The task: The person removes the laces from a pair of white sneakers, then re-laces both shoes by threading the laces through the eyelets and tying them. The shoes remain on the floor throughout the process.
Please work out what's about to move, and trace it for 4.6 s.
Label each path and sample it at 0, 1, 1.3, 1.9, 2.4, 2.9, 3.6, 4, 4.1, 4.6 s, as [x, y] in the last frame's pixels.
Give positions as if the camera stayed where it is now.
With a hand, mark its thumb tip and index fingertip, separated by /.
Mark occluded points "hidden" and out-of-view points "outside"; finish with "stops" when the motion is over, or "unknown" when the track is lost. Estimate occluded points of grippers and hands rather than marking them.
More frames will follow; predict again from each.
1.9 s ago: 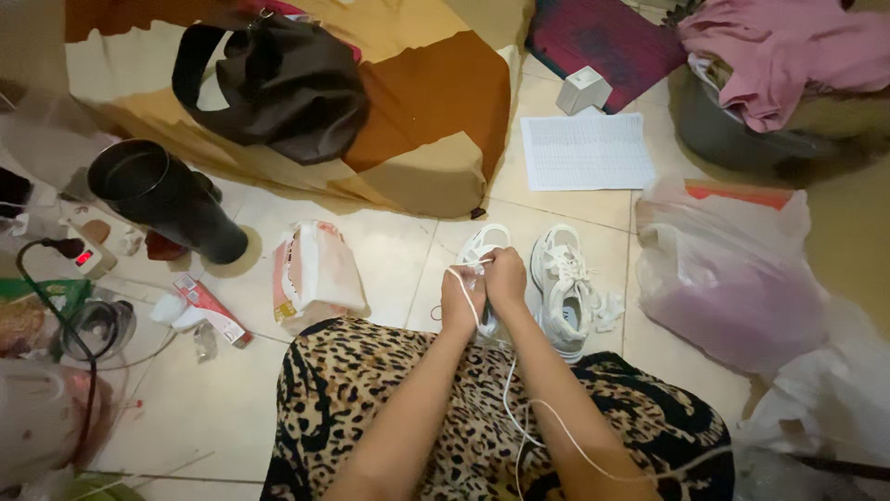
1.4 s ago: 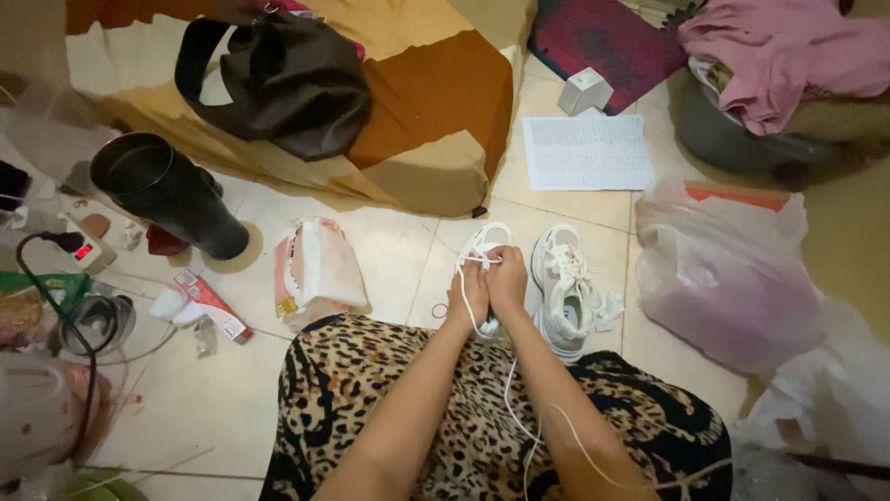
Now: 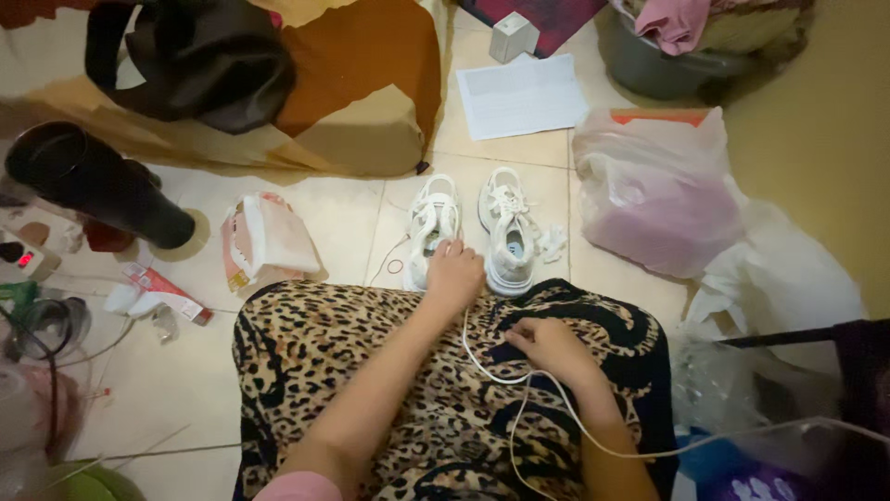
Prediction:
white shoelace: [437, 223] [474, 167] outside [412, 178] [443, 208] [443, 215] [452, 217] [470, 151] [470, 130] [466, 93]
left hand: [476, 267]/[474, 267] [419, 54]/[424, 51] outside [408, 159]/[413, 155] [439, 213]/[435, 198] [437, 219]/[442, 206] [418, 171]/[420, 155] [443, 108]/[447, 95] [462, 73]/[464, 55] outside
right hand: [506, 337]/[513, 339] [596, 123]/[582, 114] outside [505, 125]/[504, 123] [451, 208]/[464, 213] [457, 220]/[459, 222] [510, 183]/[513, 171] [532, 99]/[532, 86] [503, 75]/[506, 50] outside

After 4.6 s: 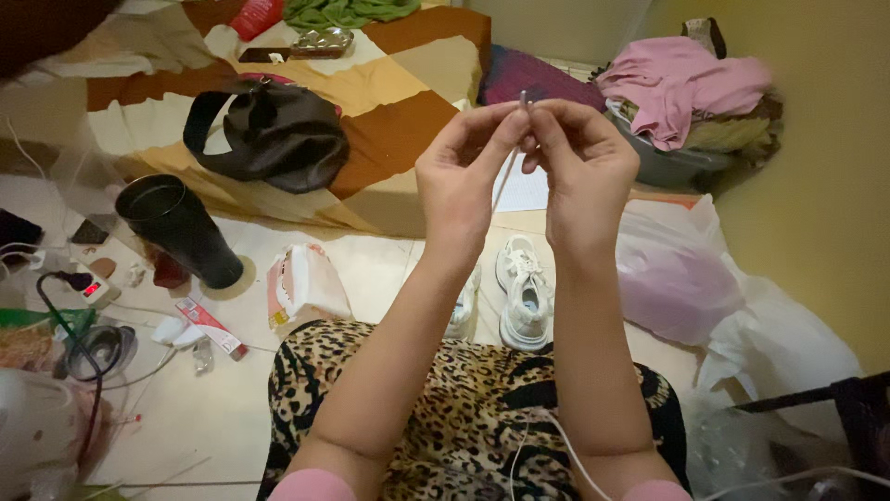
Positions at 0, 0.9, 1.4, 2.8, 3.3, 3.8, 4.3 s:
white shoelace: [503, 181] [509, 180] [508, 186] [476, 278] [459, 295] [449, 283] [450, 282]
left hand: [517, 122]/[516, 110] [523, 107]/[524, 94] [528, 106]/[530, 93] [513, 162]/[514, 152] [474, 224]/[476, 217] [442, 273]/[438, 276] [439, 269]/[437, 274]
right hand: [540, 116]/[537, 110] [555, 90]/[611, 107] [552, 83]/[611, 109] [475, 247]/[471, 234] [495, 238]/[492, 230] [458, 276]/[459, 272] [451, 273]/[456, 271]

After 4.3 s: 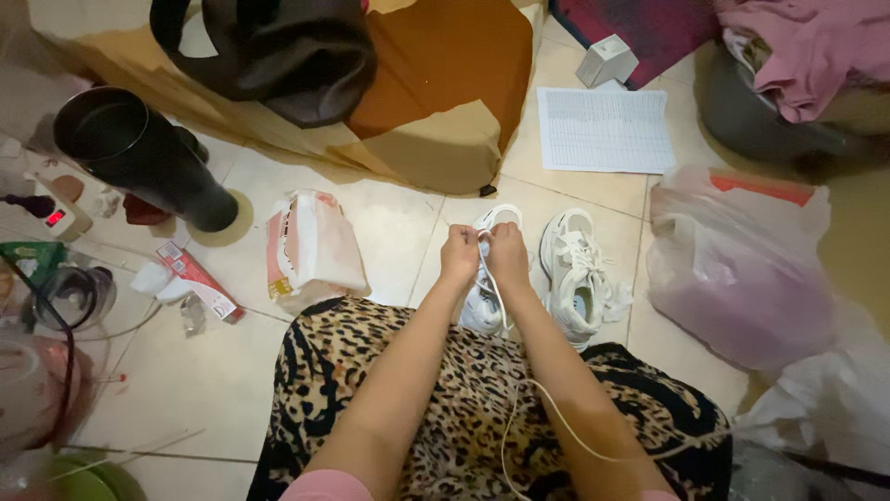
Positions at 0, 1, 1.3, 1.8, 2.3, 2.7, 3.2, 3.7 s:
white shoelace: [484, 245] [514, 230] [687, 247] [559, 257] [525, 255] [524, 259] [530, 255] [705, 262]
white sneaker: [485, 276] [533, 326] [533, 326] [533, 326] [511, 272] [511, 273] [519, 277] [519, 277]
left hand: [473, 228]/[468, 232] [523, 167]/[521, 158] [761, 171]/[743, 145] [581, 138]/[562, 129] [522, 258]/[522, 244] [518, 258]/[525, 246] [503, 223]/[500, 230] [699, 204]/[692, 172]
right hand: [488, 237]/[494, 235] [642, 188]/[656, 184] [779, 153]/[786, 120] [660, 158]/[665, 151] [528, 253]/[535, 254] [528, 259]/[532, 259] [579, 241]/[572, 232] [824, 189]/[834, 178]

